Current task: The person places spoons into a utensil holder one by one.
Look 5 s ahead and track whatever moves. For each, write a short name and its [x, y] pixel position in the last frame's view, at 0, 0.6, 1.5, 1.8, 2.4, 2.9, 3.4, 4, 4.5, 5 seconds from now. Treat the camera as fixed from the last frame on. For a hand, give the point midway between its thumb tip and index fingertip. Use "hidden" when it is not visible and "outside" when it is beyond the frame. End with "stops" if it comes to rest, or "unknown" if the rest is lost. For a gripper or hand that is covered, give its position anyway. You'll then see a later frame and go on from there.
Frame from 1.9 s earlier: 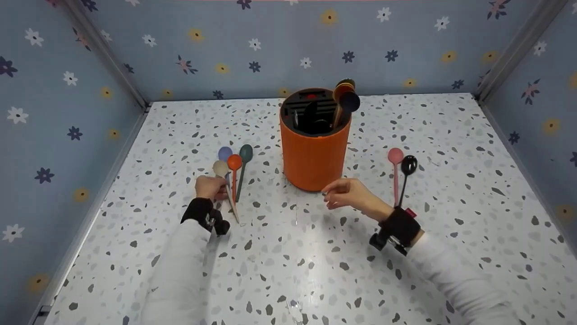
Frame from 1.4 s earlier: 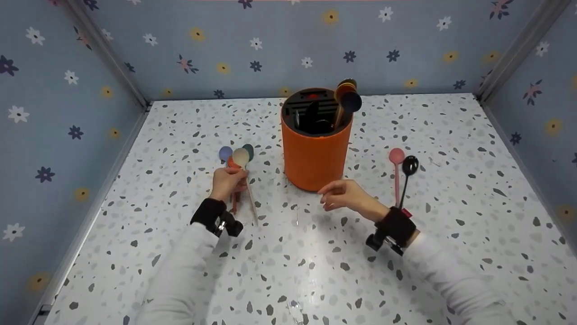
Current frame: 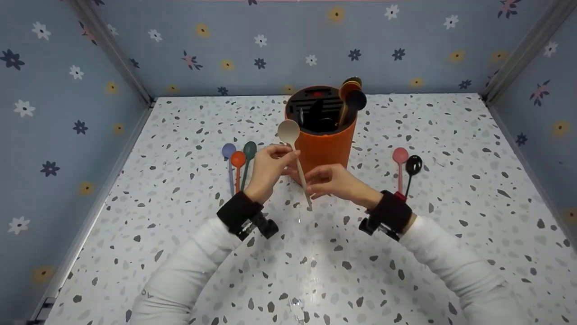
beige spoon: [298, 163] [304, 116] [300, 82] [300, 88] [303, 112] stops
left hand: [291, 147] [298, 102] [293, 70] [293, 75] [276, 84] [248, 107] [238, 129] [232, 147] [231, 159] [231, 164]
right hand: [299, 181] [304, 141] [301, 104] [301, 105] [306, 123] [313, 148] [319, 161] [323, 170] [325, 177] [326, 180]

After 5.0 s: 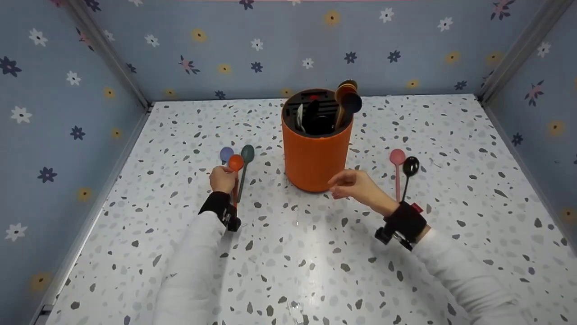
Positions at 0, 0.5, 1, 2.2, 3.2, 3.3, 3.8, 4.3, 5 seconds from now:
orange spoon: [236, 181] [240, 182] [242, 185] [266, 191] [287, 194] [287, 194] [293, 190] [295, 183] [296, 161]
left hand: [229, 167] [231, 174] [232, 176] [261, 181] [281, 185] [283, 186] [288, 182] [289, 175] [290, 153]
right hand: [324, 183] [326, 186] [325, 190] [319, 198] [304, 206] [303, 206] [301, 205] [303, 200] [304, 180]

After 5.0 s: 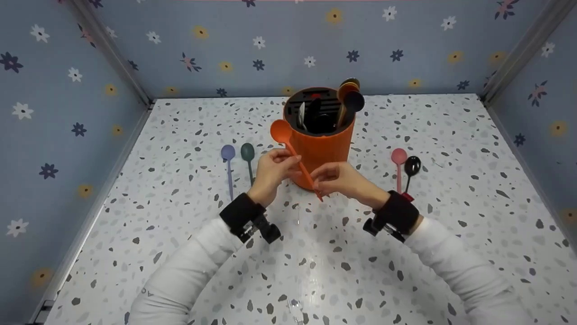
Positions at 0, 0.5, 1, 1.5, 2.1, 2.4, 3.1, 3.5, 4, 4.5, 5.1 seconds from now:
orange spoon: [298, 159] [296, 136] [299, 93] [300, 78] [296, 84] [295, 90] [320, 127] stops
left hand: [291, 152] [292, 131] [296, 95] [295, 74] [290, 79] [289, 85] [259, 105] [253, 123] [253, 138] [250, 150] [243, 156]
right hand: [306, 179] [307, 160] [308, 129] [305, 109] [303, 107] [305, 110] [305, 136] [308, 148] [306, 167] [306, 182] [309, 190]

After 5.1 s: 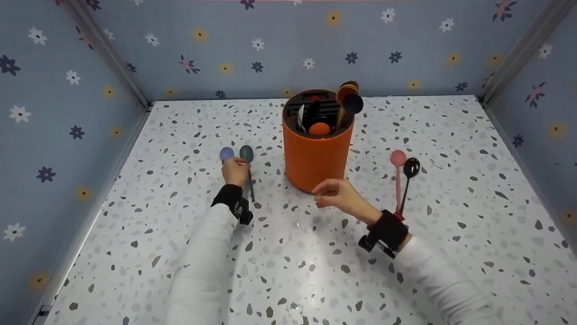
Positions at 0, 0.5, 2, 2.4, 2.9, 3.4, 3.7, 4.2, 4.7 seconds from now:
dark green spoon: [249, 172] [249, 172] [261, 173] [270, 178] [288, 186] [296, 189] [297, 186] [298, 176] [299, 159]
left hand: [242, 158] [241, 161] [254, 166] [264, 171] [281, 180] [290, 182] [291, 180] [292, 170] [294, 155]

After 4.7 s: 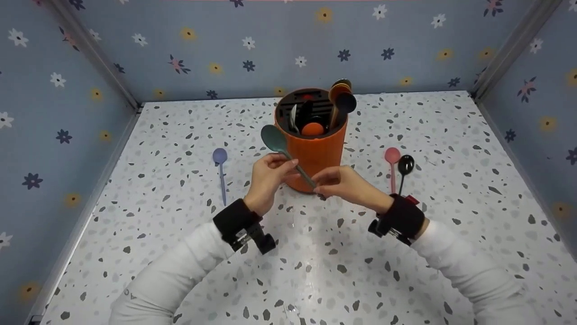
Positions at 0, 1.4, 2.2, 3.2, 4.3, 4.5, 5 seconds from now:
dark green spoon: [292, 161] [285, 72] [294, 95] [302, 120] stops
left hand: [287, 156] [281, 70] [284, 82] [250, 115] [221, 146] [217, 153] [213, 165]
right hand: [306, 183] [300, 105] [307, 122] [319, 152] [316, 181] [316, 184] [317, 190]

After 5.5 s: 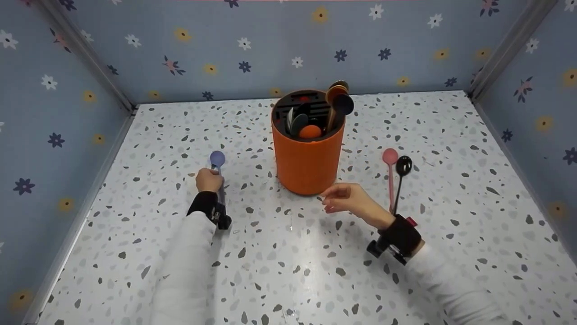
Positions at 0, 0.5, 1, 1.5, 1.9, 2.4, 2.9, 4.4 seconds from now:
lavender spoon: [220, 179] [230, 185] [243, 189] [259, 193] [275, 199] [286, 202] [292, 204] [298, 162]
left hand: [214, 172] [229, 175] [238, 178] [254, 184] [269, 189] [281, 194] [286, 195] [295, 157]
right hand: [317, 196] [317, 198] [317, 200] [313, 204] [308, 207] [302, 212] [299, 217] [305, 185]

